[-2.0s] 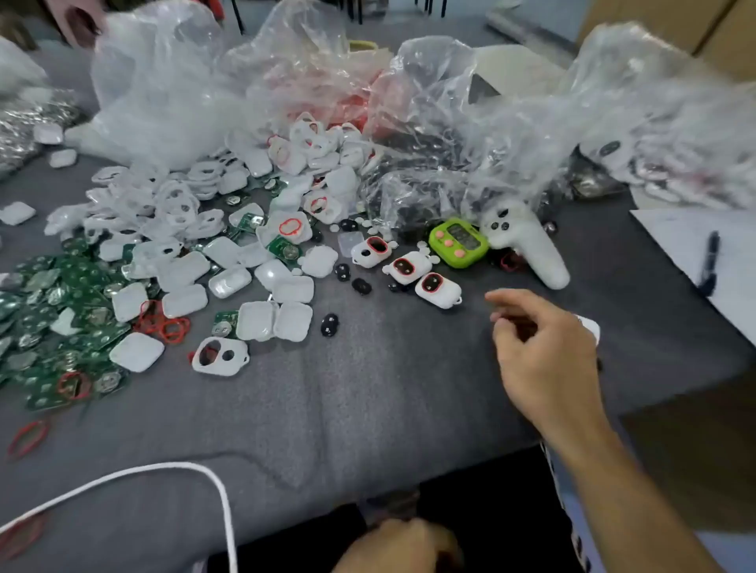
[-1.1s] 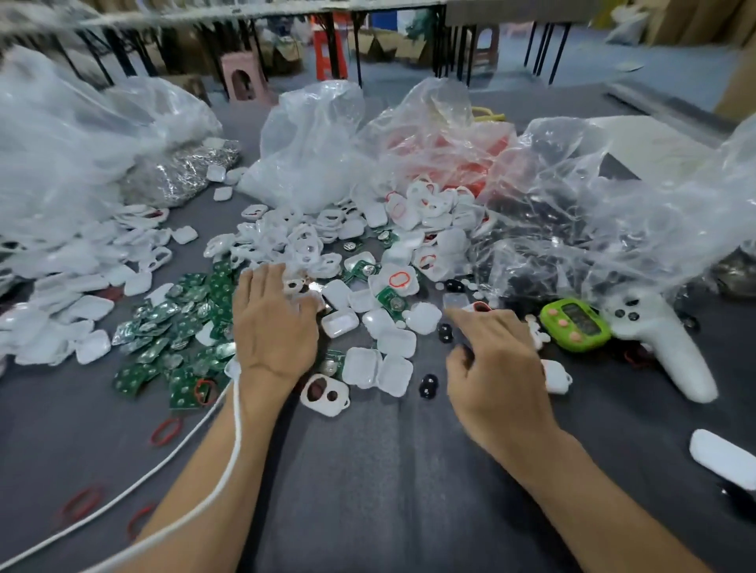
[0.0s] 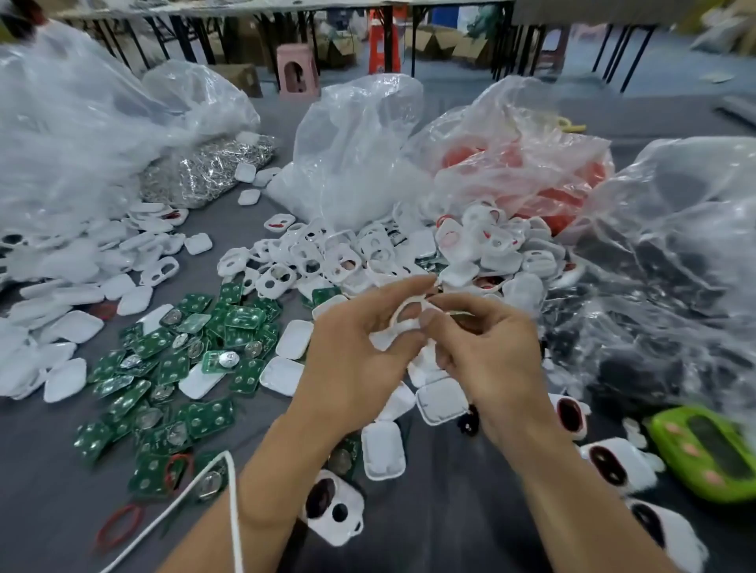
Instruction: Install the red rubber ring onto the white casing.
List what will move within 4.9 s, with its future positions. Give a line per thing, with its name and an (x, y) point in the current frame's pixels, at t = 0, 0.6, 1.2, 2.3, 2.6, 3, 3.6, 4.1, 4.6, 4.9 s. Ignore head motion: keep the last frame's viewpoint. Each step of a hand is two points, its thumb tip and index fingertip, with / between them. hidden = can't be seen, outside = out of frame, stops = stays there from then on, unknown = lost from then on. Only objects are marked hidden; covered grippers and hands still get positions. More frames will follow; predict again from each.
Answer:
white casing with two holes: (399, 324) (156, 267) (352, 273) (420, 323) (414, 327) (423, 332) (436, 338) (424, 345) (423, 356) (424, 361)
red rubber ring: hidden (313, 371) hidden (444, 313) (429, 311) (429, 321) (435, 319) (425, 328) (421, 338) (423, 343)
left hand: (423, 331)/(433, 273) (193, 263)/(179, 233) (359, 249)/(358, 252) (424, 322)/(444, 301) (420, 322)/(426, 297) (422, 331)/(436, 310) (430, 331)/(443, 309) (423, 343)/(440, 319) (418, 349)/(438, 323) (423, 355)/(444, 324)
right hand: (422, 307)/(421, 302) (327, 367)/(303, 357) (368, 387)/(365, 400) (447, 308)/(451, 309) (440, 316)/(437, 297) (432, 326)/(435, 309) (438, 321)/(443, 313) (425, 331)/(431, 325) (424, 335)/(434, 329) (428, 345)/(454, 322)

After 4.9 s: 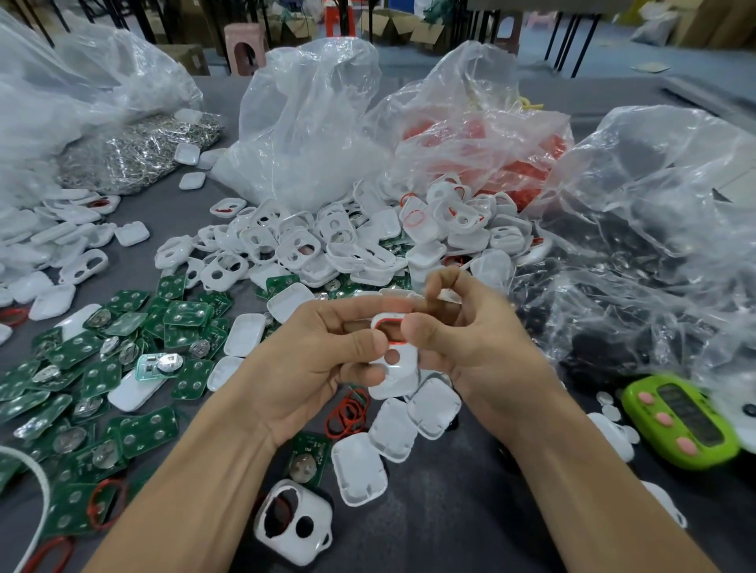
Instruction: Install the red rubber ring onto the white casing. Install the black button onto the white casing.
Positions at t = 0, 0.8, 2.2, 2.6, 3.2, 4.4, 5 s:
white casing with two holes: (393, 351) (403, 303) (334, 296) (380, 329) (376, 326) (392, 316) (399, 325)
red rubber ring: (392, 331) hidden (331, 284) (381, 315) hidden hidden hidden
black oval button: hidden hidden hidden (512, 326) (519, 301) hidden (457, 310)
left hand: (393, 344)/(414, 308) (406, 305)/(403, 270) (348, 300)/(345, 292) (390, 339)/(398, 326) (390, 332)/(395, 313) (390, 310)/(423, 289) (381, 290)/(404, 301)
right hand: (397, 332)/(424, 305) (421, 303)/(416, 288) (502, 296)/(477, 285) (506, 339)/(490, 306) (542, 296)/(536, 330) (427, 328)/(427, 300) (448, 309)/(440, 299)

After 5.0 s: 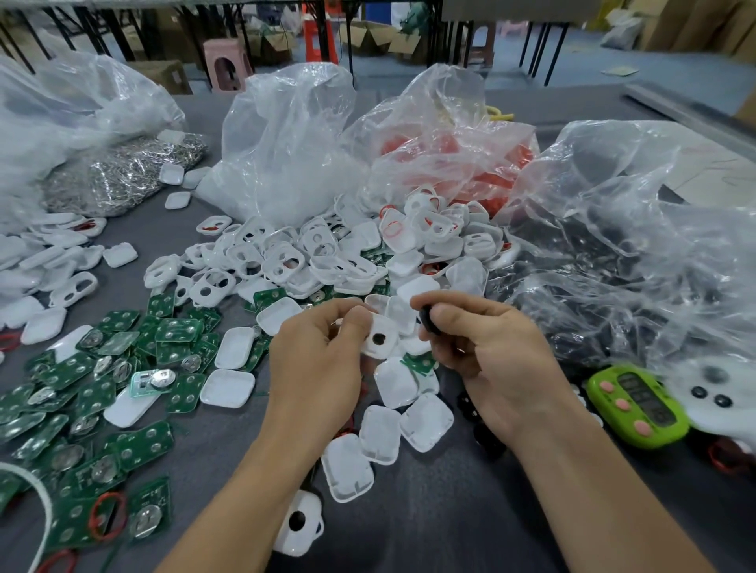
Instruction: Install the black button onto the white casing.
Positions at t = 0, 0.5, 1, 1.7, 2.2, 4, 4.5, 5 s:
white casing with two holes: (377, 334) (370, 338) (405, 334) (398, 336) (402, 338) hidden hidden hidden
black oval button: (428, 318) (412, 321) (407, 327) (397, 330) (400, 329) hidden hidden hidden
left hand: (358, 303)/(380, 311) (366, 318)/(376, 318) (394, 340)/(411, 312) (389, 340)/(409, 314) (392, 324)/(415, 314) unknown
right hand: (420, 318)/(412, 309) (419, 319)/(420, 310) (411, 319)/(411, 303) (393, 325)/(406, 325) (401, 328)/(398, 322) (313, 423)/(331, 361) (350, 372)/(354, 348) (366, 342)/(360, 331)

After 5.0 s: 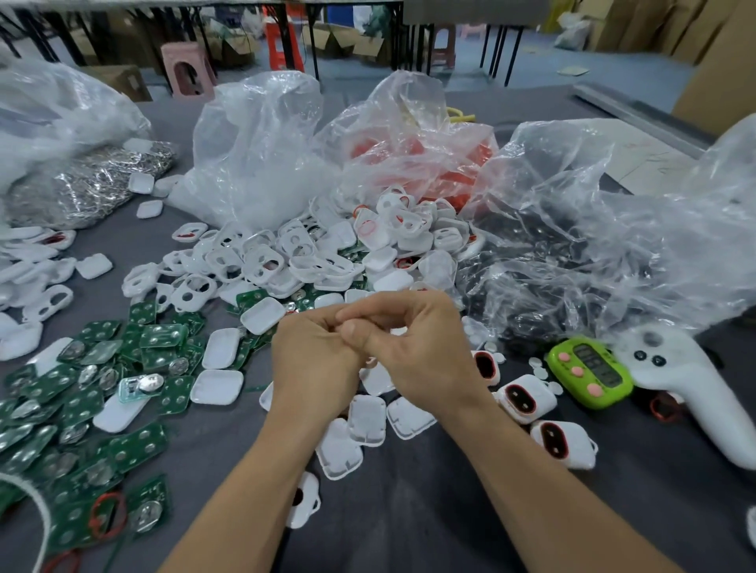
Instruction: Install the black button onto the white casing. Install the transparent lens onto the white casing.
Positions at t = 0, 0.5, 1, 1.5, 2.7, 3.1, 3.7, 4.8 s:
white casing with two holes: hidden (363, 327) (368, 331) (375, 333) (395, 340) (396, 342) (388, 339) (364, 332)
black oval button: hidden (361, 314) (368, 319) (373, 322) (395, 331) (394, 333) (385, 327) (365, 321)
small white round button: hidden hidden (478, 303) (414, 293) hidden hidden hidden (368, 344)
left hand: (378, 322)/(383, 314) (358, 322)/(369, 305) (368, 331)/(381, 311) (373, 329)/(390, 308) (398, 351)/(411, 320) (402, 355)/(415, 326) (393, 361)/(414, 324) (362, 330)/(377, 311)
right hand: (348, 332)/(342, 322) (496, 355)/(493, 355) (478, 299)/(472, 309) (413, 311)/(410, 305) (398, 344)/(391, 336) (393, 343)/(415, 308) (430, 295)/(413, 314) (458, 275)/(431, 259)

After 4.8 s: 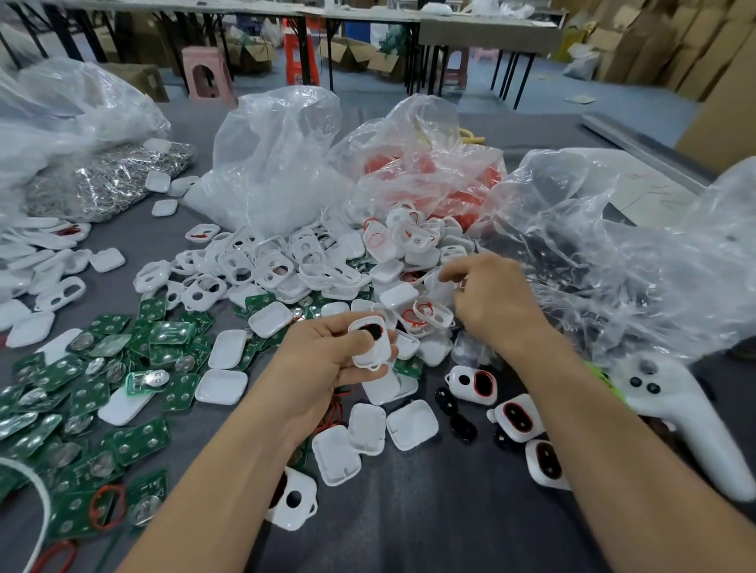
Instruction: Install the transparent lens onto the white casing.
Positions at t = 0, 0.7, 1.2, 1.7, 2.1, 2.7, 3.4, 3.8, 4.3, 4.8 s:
white casing with two holes: (370, 341) (385, 347) (399, 356) (403, 352) (396, 345) (398, 336) (386, 340) (395, 333) (391, 327) (311, 290)
black oval button: (371, 331) (378, 337) (396, 345) (400, 341) (392, 333) (393, 327) (378, 330) (392, 324) (388, 316) (308, 282)
small white round button: (373, 353) hidden hidden (406, 363) (399, 355) hidden hidden hidden hidden hidden
transparent lens: (439, 285) (399, 324) (399, 354) (423, 322) (436, 314) (399, 332) (386, 339) (394, 331) (392, 325) (310, 288)
left hand: (368, 340)/(384, 322) (374, 329)/(396, 325) (378, 339)/(410, 342) (392, 339)/(416, 321) (386, 332)/(413, 319) (392, 343)/(404, 306) (376, 346)/(390, 315) (393, 348)/(402, 311) (387, 324)/(405, 299) (301, 287)/(323, 264)
right hand: (463, 292)/(437, 275) (410, 321)/(414, 317) (391, 335)/(404, 336) (428, 332)/(429, 312) (432, 315)/(434, 313) (400, 322)/(412, 330) (407, 314)/(409, 327) (399, 337)/(408, 336) (400, 313)/(410, 328) (363, 289)/(353, 292)

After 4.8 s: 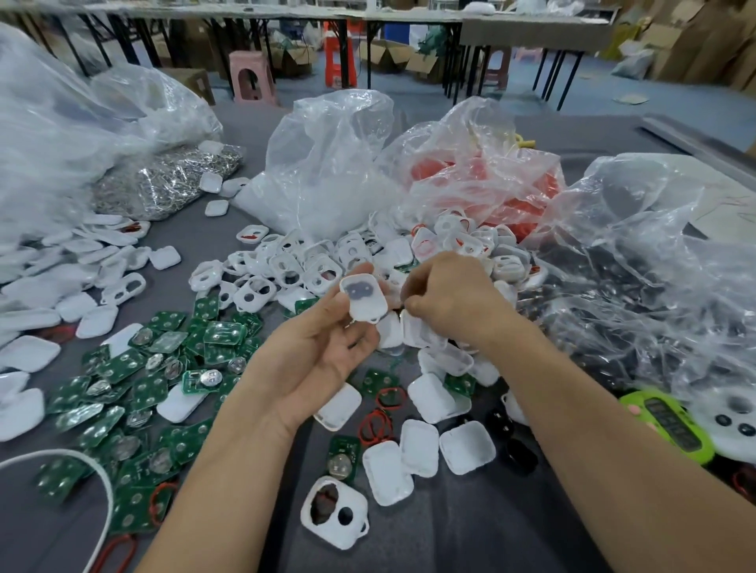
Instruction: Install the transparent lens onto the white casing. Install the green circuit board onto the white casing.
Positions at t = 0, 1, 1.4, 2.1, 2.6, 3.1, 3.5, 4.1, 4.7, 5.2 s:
white casing with two holes: (363, 298) (355, 297) (347, 292) (347, 294) (357, 303) (348, 293) (344, 293) (401, 322) (433, 348) (434, 349)
black oval button: (360, 289) (351, 288) (343, 285) (342, 287) (353, 295) (342, 287) (340, 286) (398, 313) (433, 339) (427, 341)
transparent lens: (363, 297) (355, 296) (347, 291) (346, 292) (357, 302) (348, 292) (344, 292) (401, 321) (433, 347) (434, 348)
green circuit board: (379, 383) (379, 383) (379, 383) (379, 383) (379, 383) (379, 383) (376, 402) (431, 374) (466, 353) (477, 347)
green circuit board: hidden (391, 324) (425, 316) hidden hidden hidden hidden hidden hidden hidden
left hand: (354, 295)/(375, 271) (344, 294)/(364, 273) (339, 292)/(357, 270) (334, 293)/(354, 272) (347, 303)/(365, 279) (337, 293)/(356, 271) (335, 295)/(354, 274) (391, 319)/(414, 296) (428, 340)/(453, 319) (442, 372)/(449, 321)
right hand: (412, 298)/(401, 300) (396, 332)/(375, 308) (423, 315)/(421, 302) (412, 365)/(386, 363) (413, 371)/(387, 370) (398, 324)/(385, 304) (377, 387)/(365, 385) (435, 381)/(427, 360) (465, 358)/(463, 338) (476, 352)/(480, 332)

